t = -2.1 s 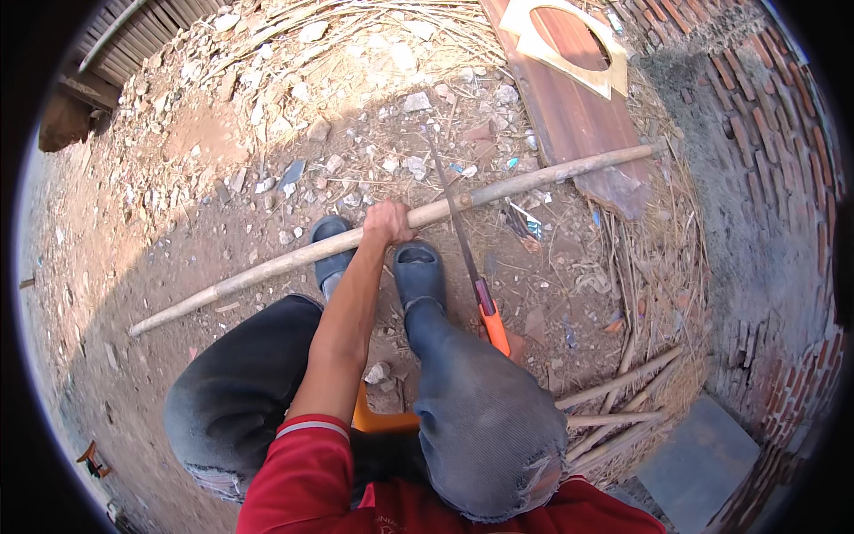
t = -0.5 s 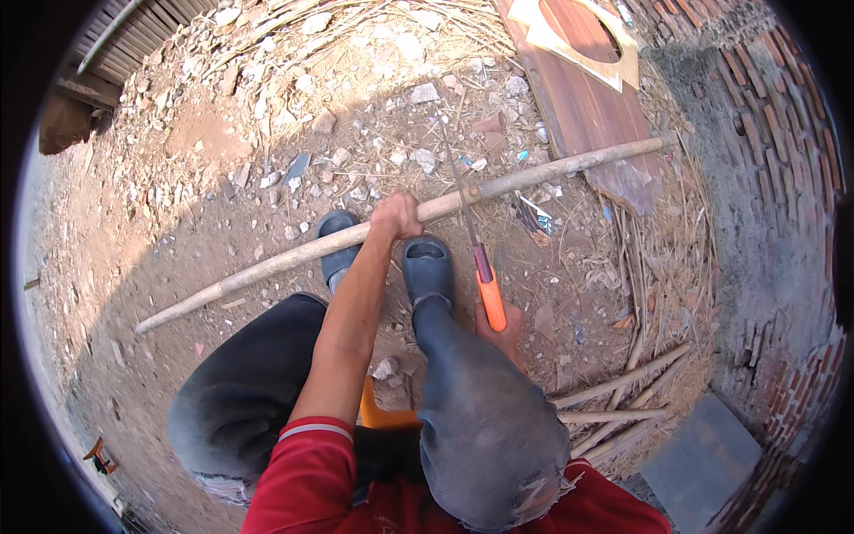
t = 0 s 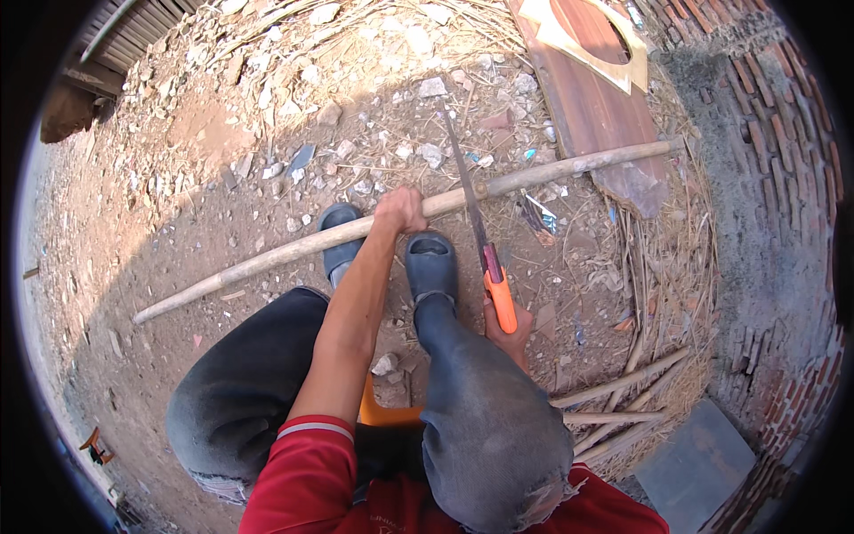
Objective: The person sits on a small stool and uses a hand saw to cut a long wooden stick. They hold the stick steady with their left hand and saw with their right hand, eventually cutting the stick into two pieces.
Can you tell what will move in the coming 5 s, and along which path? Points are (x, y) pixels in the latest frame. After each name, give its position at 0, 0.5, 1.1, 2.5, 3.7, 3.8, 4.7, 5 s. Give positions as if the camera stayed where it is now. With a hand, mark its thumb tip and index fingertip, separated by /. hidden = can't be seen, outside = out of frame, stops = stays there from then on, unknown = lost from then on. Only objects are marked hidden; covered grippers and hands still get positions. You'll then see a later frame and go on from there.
hand saw with orange handle: (480, 236) (480, 242) (479, 242) (478, 250) (480, 280) (485, 293) (478, 225) (490, 315)
right hand: (487, 299)/(490, 306) (485, 306)/(490, 313) (483, 307)/(489, 315) (485, 323)/(488, 327) (484, 345)/(485, 349) (484, 348)/(485, 352) (484, 300)/(485, 304) (493, 365)/(493, 365)

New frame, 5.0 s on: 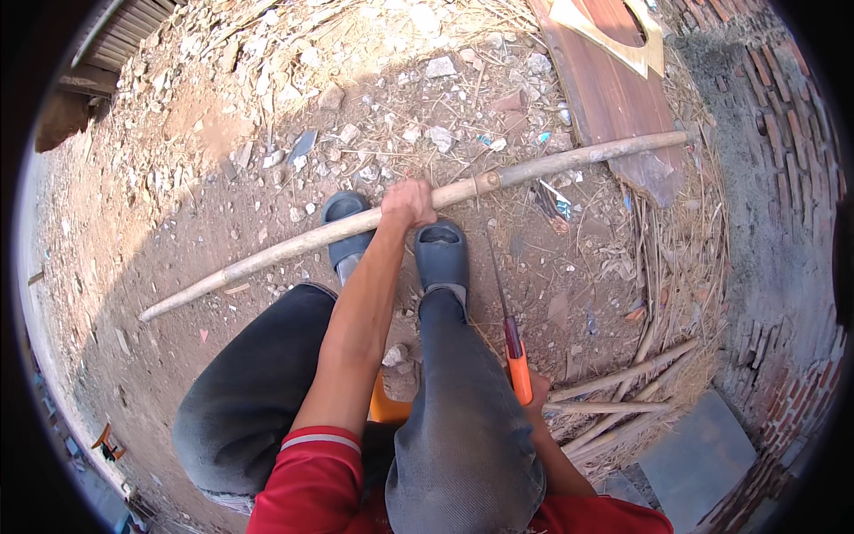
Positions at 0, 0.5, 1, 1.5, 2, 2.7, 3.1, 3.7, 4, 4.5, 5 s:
hand saw with orange handle: (506, 308) (506, 298) (509, 308) (511, 319) (509, 308) (494, 193) (545, 230) (533, 321) (497, 208) (505, 228) (502, 240)
left hand: (427, 207)/(422, 199) (425, 203)/(421, 195) (426, 208)/(419, 198) (424, 207)/(415, 198) (423, 206)/(417, 197) (438, 212)/(426, 200) (440, 222)/(431, 210) (436, 221)/(429, 207) (425, 219)/(418, 207) stops
right hand: (508, 361)/(508, 360) (511, 352)/(511, 352) (511, 360)/(511, 355) (511, 364)/(511, 357) (509, 354)/(509, 353) (512, 254)/(513, 258) (544, 317)/(544, 310) (538, 379)/(536, 371) (530, 282)/(525, 282) (534, 301)/(536, 293) (519, 317)/(520, 312)

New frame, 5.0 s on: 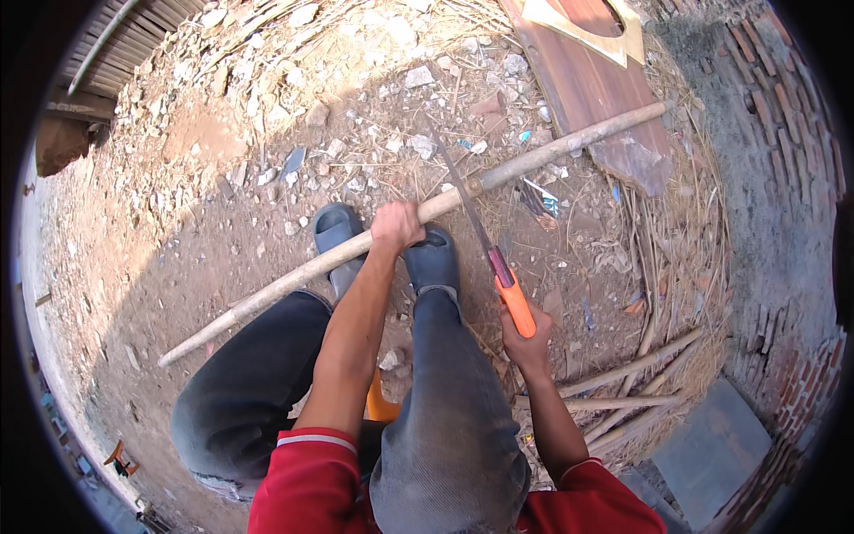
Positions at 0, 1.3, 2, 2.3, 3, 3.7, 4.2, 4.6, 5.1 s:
hand saw with orange handle: (484, 240) (485, 236) (488, 258) (462, 207) (460, 233) (594, 238) stops
long wooden stick: (410, 219) (407, 224) (403, 217) (411, 221) (405, 215) (410, 223) (422, 236) (425, 242) (427, 254)
left hand: (415, 223)/(412, 215) (412, 226)/(406, 214) (408, 221)/(406, 212) (416, 228)/(409, 217) (414, 222)/(408, 209) (421, 230)/(410, 212) (440, 236)/(430, 226) (440, 242)/(435, 236) (452, 257)/(440, 238)
right hand: (505, 315)/(507, 310) (517, 303)/(519, 297) (515, 328)/(518, 323) (483, 289)/(486, 287) (465, 288)/(466, 279) (527, 264)/(562, 255) (542, 156)/(542, 162) (550, 179)/(552, 179) (556, 192)/(555, 189)

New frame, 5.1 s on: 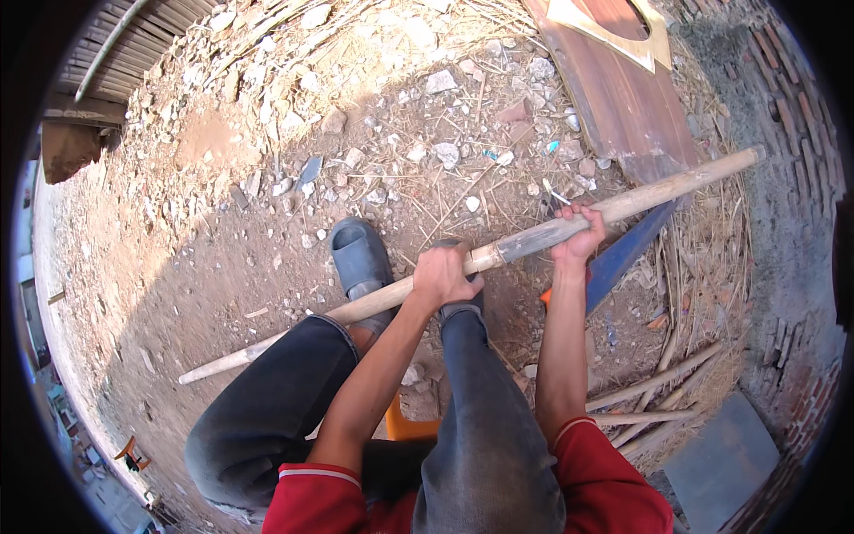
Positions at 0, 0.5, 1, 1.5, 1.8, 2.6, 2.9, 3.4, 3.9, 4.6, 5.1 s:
hand saw with orange handle: (615, 260) (615, 260) (615, 260) (612, 262) (614, 258) (505, 255) (491, 285) (498, 284) (496, 287) (485, 244) (489, 272)
long wooden stick: (450, 270) (446, 241) (447, 243) (432, 227) (435, 234) (428, 237) stops
left hand: (475, 272)/(463, 252) (479, 231)/(455, 229) (482, 229)/(456, 228) (449, 241)/(429, 224) (457, 246)/(433, 227) (437, 237)/(431, 232) stops
right hand: (586, 206)/(584, 203) (601, 171)/(597, 170) (591, 188)/(582, 196) (542, 302)/(566, 289) (548, 307)/(561, 293) (512, 332)/(515, 325) (506, 352)/(511, 349) (508, 355)/(512, 351) (507, 355)/(510, 350) (500, 324)/(501, 323) (500, 338)/(506, 344)

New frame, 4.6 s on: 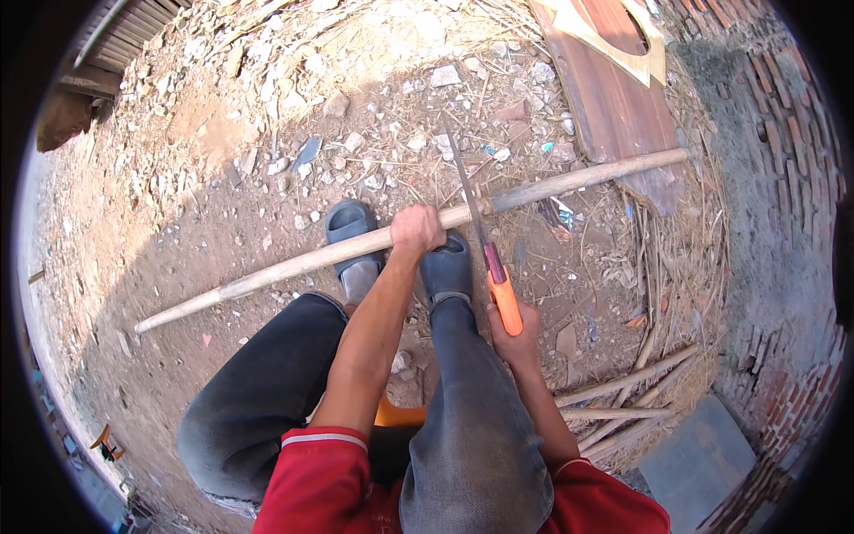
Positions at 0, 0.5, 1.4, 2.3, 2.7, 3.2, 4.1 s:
hand saw with orange handle: (482, 232) (485, 259) (476, 227) (496, 262) (495, 261) (479, 223) (496, 268)
right hand: (493, 311)/(493, 309) (494, 323)/(499, 330) (491, 306)/(493, 310) (502, 324)/(505, 332) (503, 328)/(507, 336) (495, 304)/(497, 311) (507, 346)/(511, 349)

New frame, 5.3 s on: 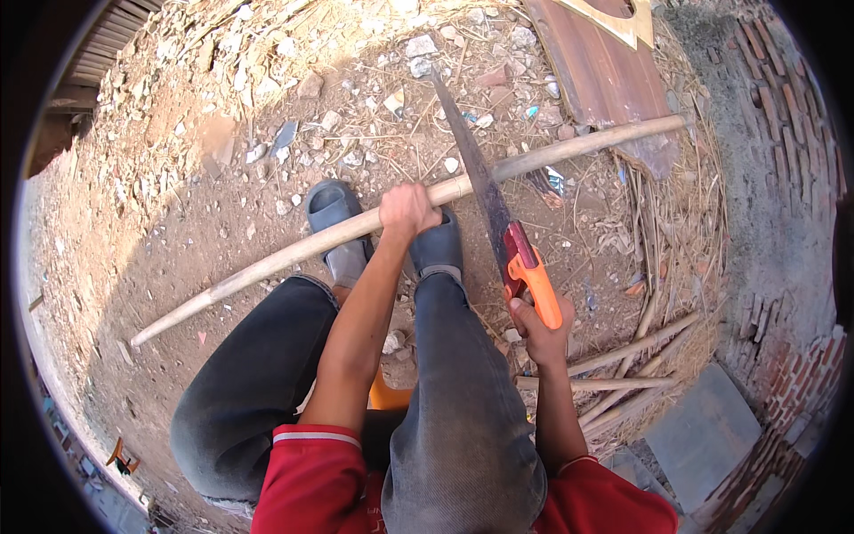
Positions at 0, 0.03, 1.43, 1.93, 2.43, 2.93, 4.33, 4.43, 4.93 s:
hand saw with orange handle: (495, 211) (499, 210) (466, 212) (489, 241) (475, 209) (482, 209) (592, 227) stops
long wooden stick: (412, 204) (412, 204) (411, 205) (410, 205) (413, 210) (409, 206) (422, 201) (423, 199) (291, 268)
left hand: (433, 207)/(416, 196) (436, 208)/(417, 197) (437, 211)/(419, 197) (440, 208)/(422, 195) (435, 215)/(421, 205) (427, 210)/(417, 199) (456, 194)/(426, 199) (455, 194)/(425, 199) (450, 179)/(423, 187)
right hand: (515, 303)/(519, 306) (513, 305)/(518, 308) (486, 291)/(493, 286) (503, 322)/(508, 312) (505, 296)/(504, 283) (512, 295)/(516, 287) (546, 130)/(558, 126) (543, 134)/(562, 127) (563, 201)/(572, 201)

